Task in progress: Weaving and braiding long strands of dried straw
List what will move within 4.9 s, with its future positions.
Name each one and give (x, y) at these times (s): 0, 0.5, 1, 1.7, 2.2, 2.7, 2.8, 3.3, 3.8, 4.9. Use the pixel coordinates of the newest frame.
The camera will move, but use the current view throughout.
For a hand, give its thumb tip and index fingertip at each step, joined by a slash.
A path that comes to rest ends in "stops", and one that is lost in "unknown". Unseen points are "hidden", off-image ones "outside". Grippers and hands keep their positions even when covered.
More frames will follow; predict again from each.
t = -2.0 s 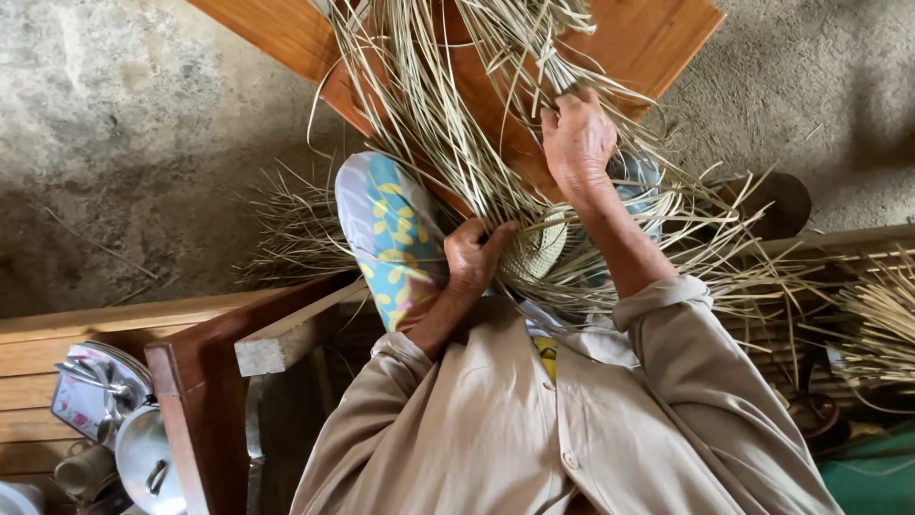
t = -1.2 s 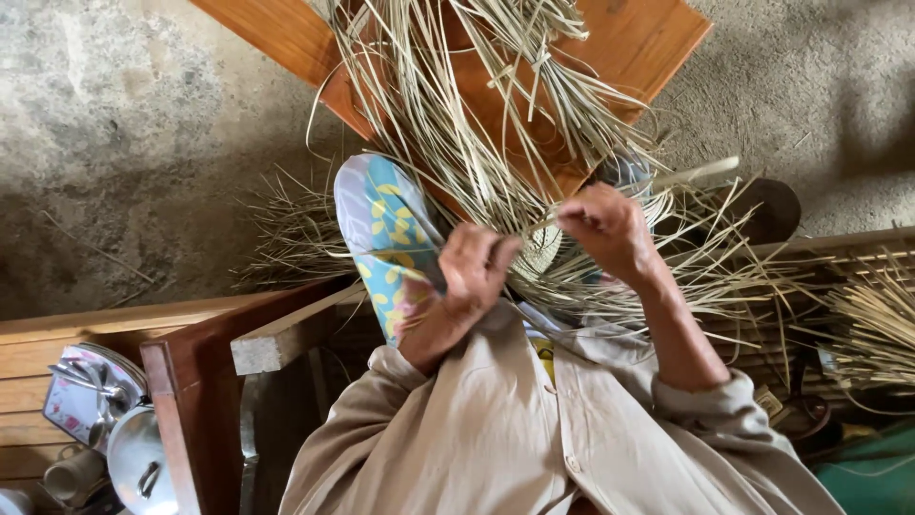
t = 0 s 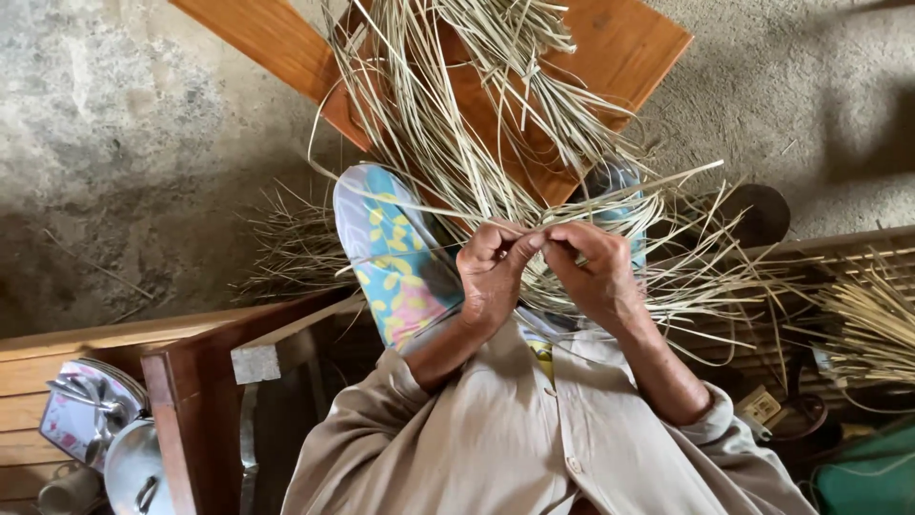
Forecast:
single long straw strand: (540, 232) (506, 223) (503, 190) (548, 239) (524, 191) (551, 224) (537, 237) (555, 212) (545, 219) (611, 267)
left hand: (540, 235)/(527, 246) (425, 217)/(405, 244) (435, 217)/(439, 235) (508, 265)/(504, 280) (390, 196)/(373, 173) (446, 252)/(431, 231) (523, 291)/(504, 265) (513, 204)/(512, 220) (544, 209)/(539, 239) (599, 271)/(602, 269)
right hand: (542, 244)/(542, 242) (603, 226)/(599, 222) (625, 248)/(618, 247) (610, 209)/(607, 206) (618, 216)/(613, 219) (596, 232)/(590, 235) (590, 231)/(583, 233) (605, 241)/(601, 237) (585, 265)/(588, 244) (618, 281)/(616, 288)

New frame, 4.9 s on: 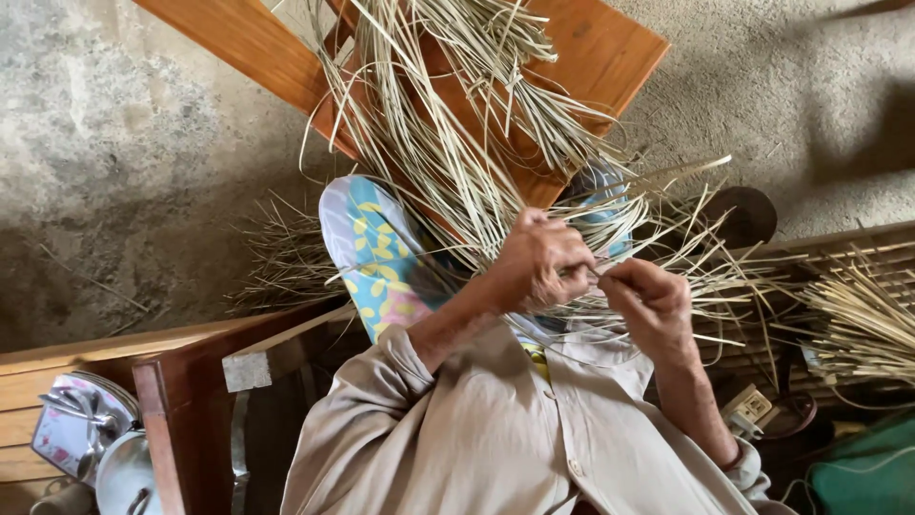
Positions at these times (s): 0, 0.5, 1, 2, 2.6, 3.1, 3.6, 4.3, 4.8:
single long straw strand: (596, 267) (565, 257) (572, 221) (547, 246) (570, 233) (543, 247) (574, 232) (539, 257) (546, 258)
left hand: (585, 272)/(588, 269) (456, 208)/(454, 220) (513, 241)/(517, 243) (516, 260)/(516, 260) (506, 258)/(506, 260) (507, 263)/(507, 262) (506, 265)/(504, 266) (541, 263)/(547, 261) (482, 246)/(472, 248)
right hand: (603, 280)/(601, 287) (702, 300)/(702, 312) (612, 276)/(609, 269) (567, 242)/(564, 249) (657, 238)/(650, 244) (573, 237)/(570, 233) (638, 210)/(642, 216) (549, 267)/(546, 259) (620, 277)/(623, 274)

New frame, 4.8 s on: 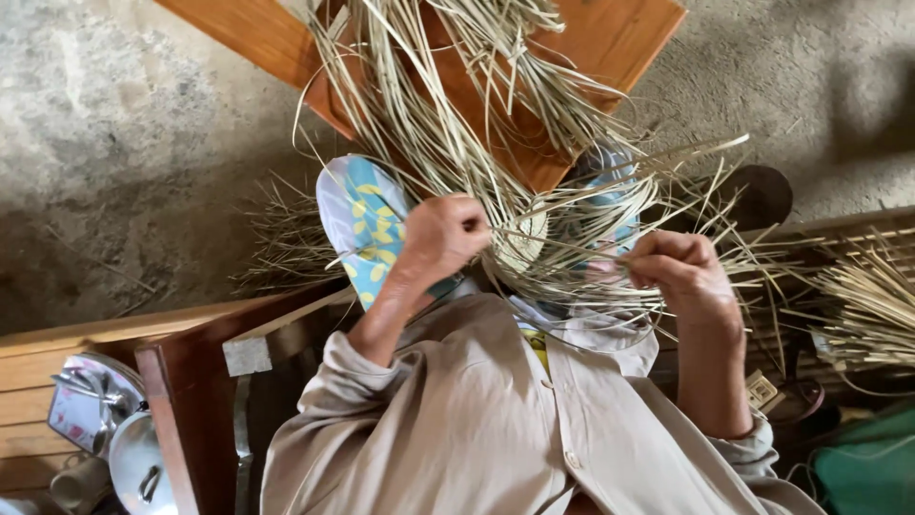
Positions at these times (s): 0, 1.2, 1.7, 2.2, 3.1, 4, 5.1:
single long straw strand: (555, 245) (592, 242) (569, 249) (550, 239) (588, 241) (582, 231) (518, 235)
left hand: (488, 231)/(478, 233) (584, 256)/(575, 255) (532, 239)/(523, 241) (408, 201)/(405, 209) (582, 246)/(576, 241) (570, 259)/(557, 260) (385, 169)/(369, 167)
right hand: (632, 265)/(636, 262) (593, 252)/(593, 235) (594, 267)/(595, 263) (699, 275)/(694, 278) (585, 251)/(586, 247) (596, 257)/(595, 234) (680, 275)/(676, 293)

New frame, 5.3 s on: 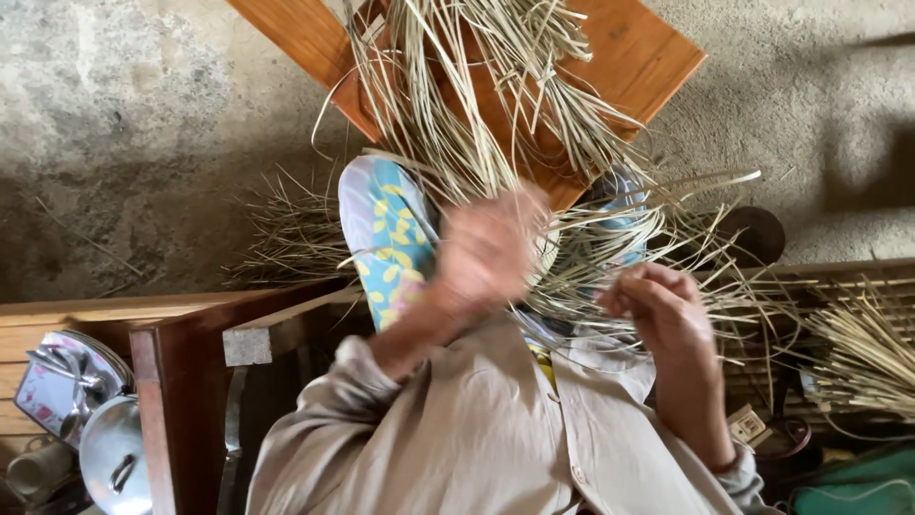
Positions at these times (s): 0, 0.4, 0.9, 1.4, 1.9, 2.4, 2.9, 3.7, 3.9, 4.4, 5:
single long straw strand: (575, 278) (616, 266) (576, 256) (567, 250) (565, 240) (569, 249) (602, 217) (512, 201) (530, 206) (526, 220) (514, 218)
left hand: (488, 186)/(487, 182) (602, 273)/(611, 259) (495, 193)/(492, 207) (365, 172)/(367, 185) (560, 227)/(569, 230) (571, 270)/(558, 279) (571, 276)/(560, 288) (507, 207)/(501, 226) (526, 204)/(512, 201) (496, 212)/(472, 227) (475, 213)/(470, 202)
right hand: (625, 281)/(619, 290) (624, 273)/(614, 284) (698, 274)/(692, 289) (881, 312)/(873, 307) (566, 256)/(561, 258) (571, 253)/(570, 253) (635, 174)/(630, 177) (578, 189)/(570, 189) (528, 215)/(524, 205) (553, 226)/(552, 218) (579, 238)/(572, 235)

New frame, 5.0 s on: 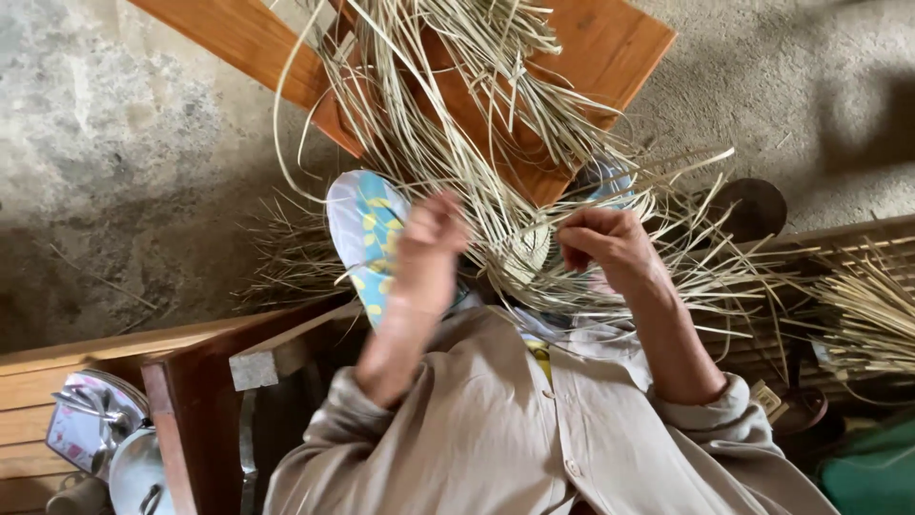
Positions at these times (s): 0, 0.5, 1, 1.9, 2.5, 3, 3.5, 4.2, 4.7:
single long straw strand: (493, 222) (510, 227) (412, 198) (483, 229) (511, 244) (528, 245) (517, 196) (451, 258) (514, 251)
left hand: (450, 222)/(445, 211) (479, 224)/(465, 237) (475, 227)/(469, 234) (368, 130)/(366, 141) (335, 121)/(335, 132) (526, 237)/(530, 246) (487, 238)/(486, 236) (495, 247)/(487, 250) (489, 247)/(483, 250)
right hand: (562, 234)/(555, 231) (549, 233)/(545, 224) (661, 204)/(661, 180) (623, 298)/(614, 290) (751, 353)/(728, 344) (544, 257)/(545, 261) (649, 198)/(650, 206) (498, 305)/(496, 256) (545, 285)/(552, 234)

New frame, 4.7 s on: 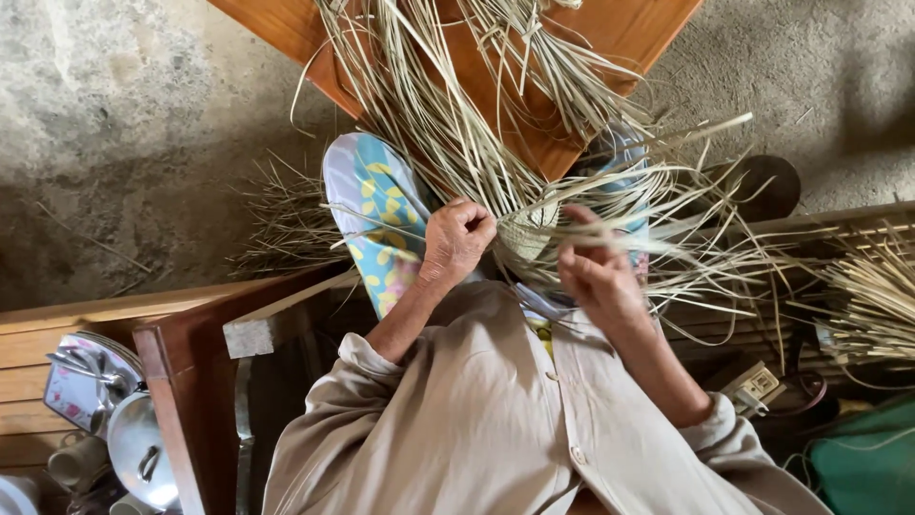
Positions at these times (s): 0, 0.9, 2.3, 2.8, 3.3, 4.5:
single long straw strand: (522, 226) (420, 227) (427, 224) (431, 224) stops
left hand: (496, 220)/(489, 224) (498, 221)/(499, 215) (502, 222)/(504, 221) stops
right hand: (553, 263)/(564, 209) (492, 207)/(492, 200) (508, 209)/(516, 205) (512, 202)/(534, 209) (528, 222)/(537, 226) (513, 244)/(504, 213)

